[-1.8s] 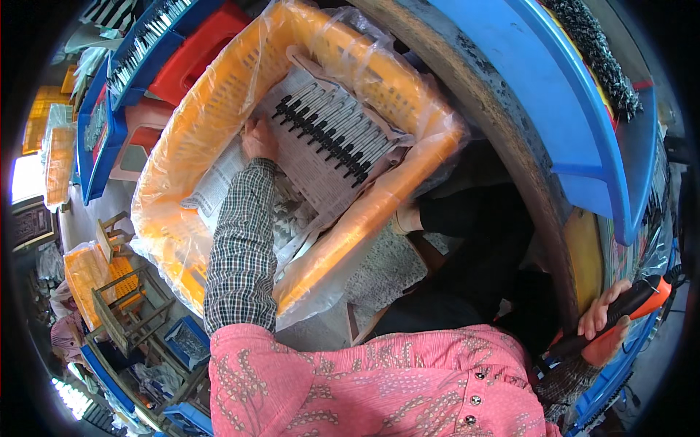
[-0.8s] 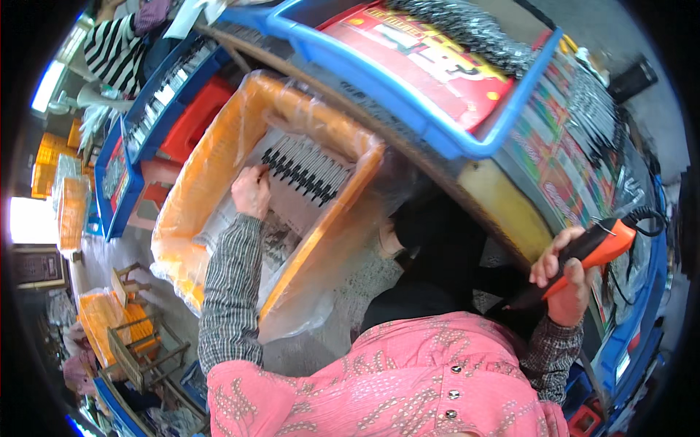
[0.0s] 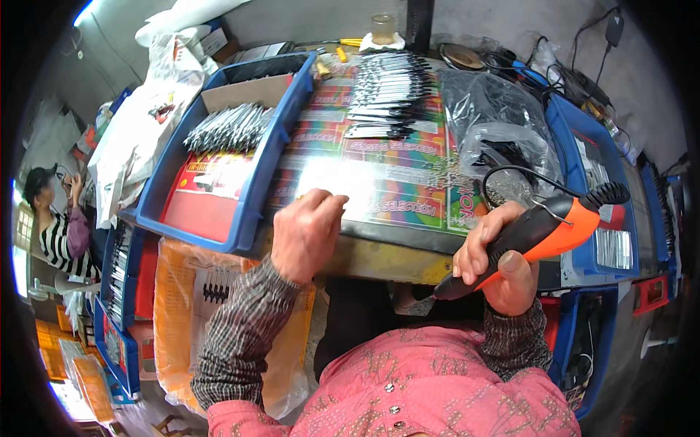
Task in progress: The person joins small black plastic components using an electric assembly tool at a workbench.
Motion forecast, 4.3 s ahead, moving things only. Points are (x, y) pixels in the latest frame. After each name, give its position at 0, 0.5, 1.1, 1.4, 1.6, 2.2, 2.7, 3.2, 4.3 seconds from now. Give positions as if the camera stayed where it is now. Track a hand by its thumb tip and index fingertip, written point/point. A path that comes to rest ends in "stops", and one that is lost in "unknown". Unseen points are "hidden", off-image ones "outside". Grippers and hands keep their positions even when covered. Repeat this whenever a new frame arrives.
black and orange electric screwdriver: (530, 235) (562, 233) (562, 217) (549, 199) (542, 191) (539, 191) (538, 187) (540, 184) (507, 118)
silver drawing compass with black head: hidden (381, 136) (380, 146) stops
silver drawing compass with black head: hidden hidden (378, 133) (378, 133) (378, 133) (386, 131) (392, 128) (401, 133) (376, 145)
left hand: (336, 212)/(344, 200) (376, 145)/(378, 133) (372, 150)/(372, 144) (365, 155)/(365, 147) (362, 158)/(362, 150) (377, 137)/(377, 131) (384, 130)/(387, 123) (391, 136)/(394, 130) (392, 130)/(385, 129)
right hand: (502, 258)/(490, 229) (538, 250)/(529, 219) (535, 231)/(527, 203) (532, 200)/(522, 182) (521, 190)/(517, 173) (507, 185)/(514, 172) (497, 182)/(506, 171) (515, 172)/(514, 170) (462, 105)/(469, 111)

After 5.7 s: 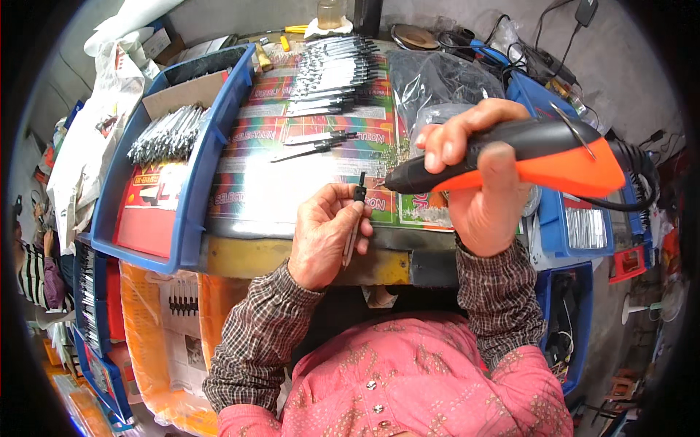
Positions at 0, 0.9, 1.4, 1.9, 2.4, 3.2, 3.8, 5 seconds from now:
black and orange electric screwdriver: (520, 160) (517, 202) (511, 204) (508, 171) (467, 143) (501, 186) (510, 199) hidden
silver drawing compass with black head: (354, 219) (370, 234) (370, 235) (363, 219) (335, 219) (372, 236) stops
left hand: (359, 202)/(361, 194) (376, 219)/(378, 210) (377, 219)/(377, 210) (368, 211)/(367, 209) (342, 203)/(345, 201) (368, 241)/(374, 228) (364, 243)/(366, 235) (365, 241)/(373, 229)
right hand: (502, 151)/(473, 114) (557, 243)/(499, 159) (550, 240)/(494, 161) (539, 159)/(498, 128) (432, 126)/(437, 121) (532, 180)/(483, 154) (552, 207)/(502, 162) unknown

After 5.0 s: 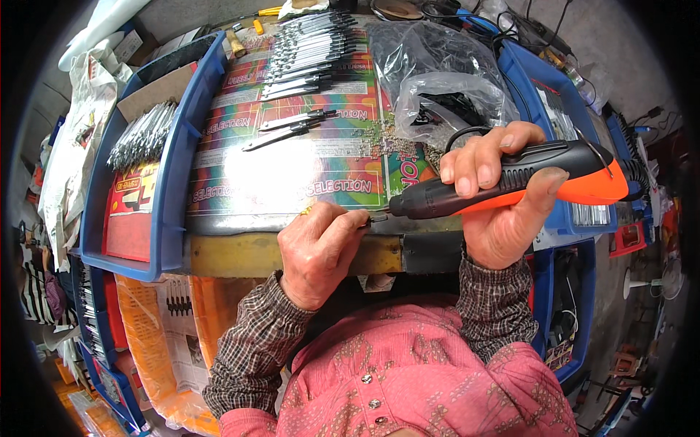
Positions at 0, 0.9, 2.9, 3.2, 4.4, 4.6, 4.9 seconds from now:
black and orange electric screwdriver: hidden (526, 198) (445, 293) (441, 293) (404, 295) (386, 322) (370, 316)
silver drawing compass with black head: (361, 224) (350, 228) (346, 280) stops
left hand: (352, 227)/(360, 214) (348, 229)/(351, 214) (349, 279)/(349, 278) (350, 279)/(349, 277) (354, 279)/(353, 278) stops

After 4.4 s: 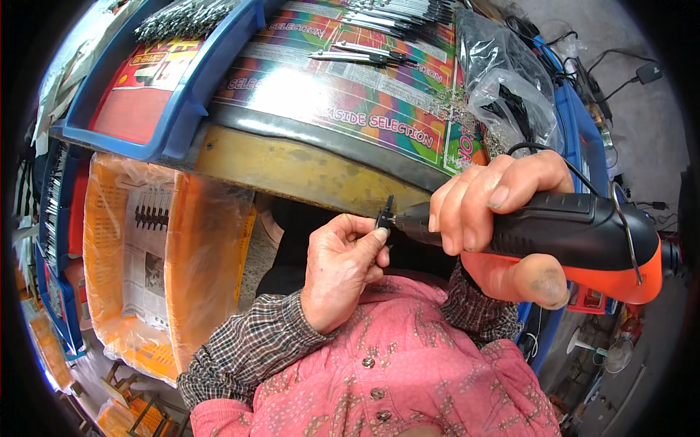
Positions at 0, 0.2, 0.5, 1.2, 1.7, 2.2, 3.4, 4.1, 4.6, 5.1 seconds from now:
black and orange electric screwdriver: (541, 235) (543, 252) (535, 242) (535, 242) (535, 238) (575, 253) (590, 190) (564, 148) (561, 151) (571, 176)
silver drawing compass with black head: (382, 226) (381, 226) (382, 226) (381, 226) (379, 225) (355, 203) (252, 85) stops
silver drawing compass with black head: (352, 58) (352, 58) (352, 58) (352, 58) (352, 58) (352, 58) (376, 73) (398, 94) (402, 133) (421, 161)
left hand: (384, 230)/(381, 230) (382, 229)/(378, 228) (383, 228)/(382, 231) (384, 228)/(382, 233) (380, 224)/(377, 229) (352, 215)/(347, 187) (369, 81)/(366, 70) (393, 108)/(393, 93) (397, 140)/(407, 125) (404, 168)/(415, 158)
right hand: (550, 325)/(511, 199) (530, 362)/(506, 221) (534, 357)/(500, 198) (462, 338)/(460, 201) (511, 322)/(472, 181) (580, 326)/(557, 221) (588, 189)/(563, 148) (552, 121)/(548, 109) (552, 127)/(547, 111) (586, 174)/(568, 142)

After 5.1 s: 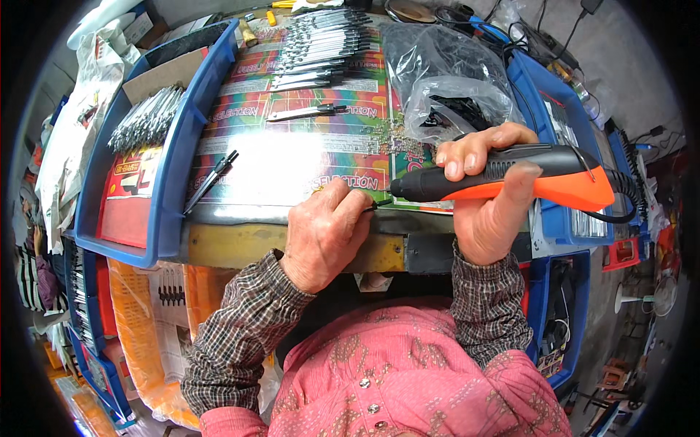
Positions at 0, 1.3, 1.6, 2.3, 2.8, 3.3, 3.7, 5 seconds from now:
black and orange electric screwdriver: (512, 177) (532, 197) (532, 195) (529, 197) (528, 198) (533, 204) (538, 210) (472, 287)
silver drawing compass with black head: (366, 208) (373, 209) (377, 210) (378, 212) (380, 214) (381, 214) (369, 228) (346, 291)
left hand: (360, 215)/(364, 204) (359, 217)/(371, 199) (360, 220)/(372, 204) (362, 222)/(372, 206) (365, 224)/(375, 208) (360, 224)/(372, 208) (363, 233)/(371, 216) (354, 282)/(358, 277)
right hand: (526, 170)/(503, 137) (566, 214)/(520, 153) (569, 212)/(520, 153) unknown

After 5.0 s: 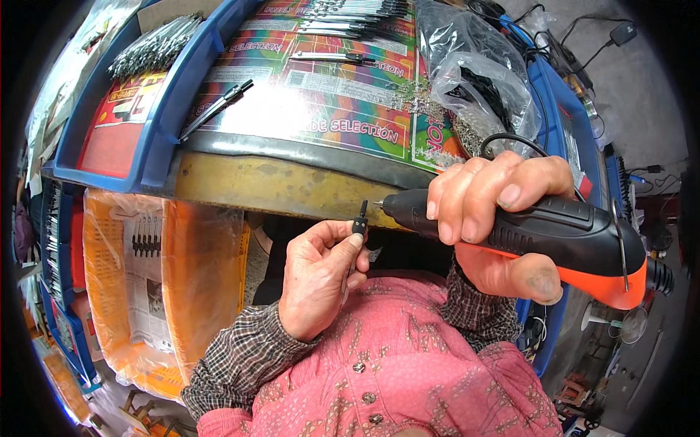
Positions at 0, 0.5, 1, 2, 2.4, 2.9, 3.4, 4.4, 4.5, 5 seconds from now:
black and orange electric screwdriver: (525, 229) (520, 233) (513, 230) (492, 224) (501, 224) (493, 229) (474, 215) (514, 238) (531, 237) (559, 207)
silver drawing compass with black head: (355, 243) (360, 234) (362, 232) (365, 231) (364, 231) (365, 231) (366, 231) (363, 232) (360, 242) (240, 130)
left hand: (358, 238)/(363, 233) (360, 232)/(362, 233) (361, 232)/(362, 232) (366, 232)/(365, 233) (366, 232)/(367, 233) (365, 230)/(367, 233) (366, 231)/(367, 236) (362, 233)/(364, 238) (363, 249)/(359, 246) (237, 138)/(242, 121)
right hand: (550, 321)/(517, 197) (555, 318)/(523, 206) (539, 312)/(504, 206) (498, 331)/(458, 206) (535, 329)/(472, 189) (522, 328)/(465, 208) (443, 304)/(434, 197) (509, 328)/(465, 196) (551, 326)/(507, 209) (569, 257)/(527, 174)

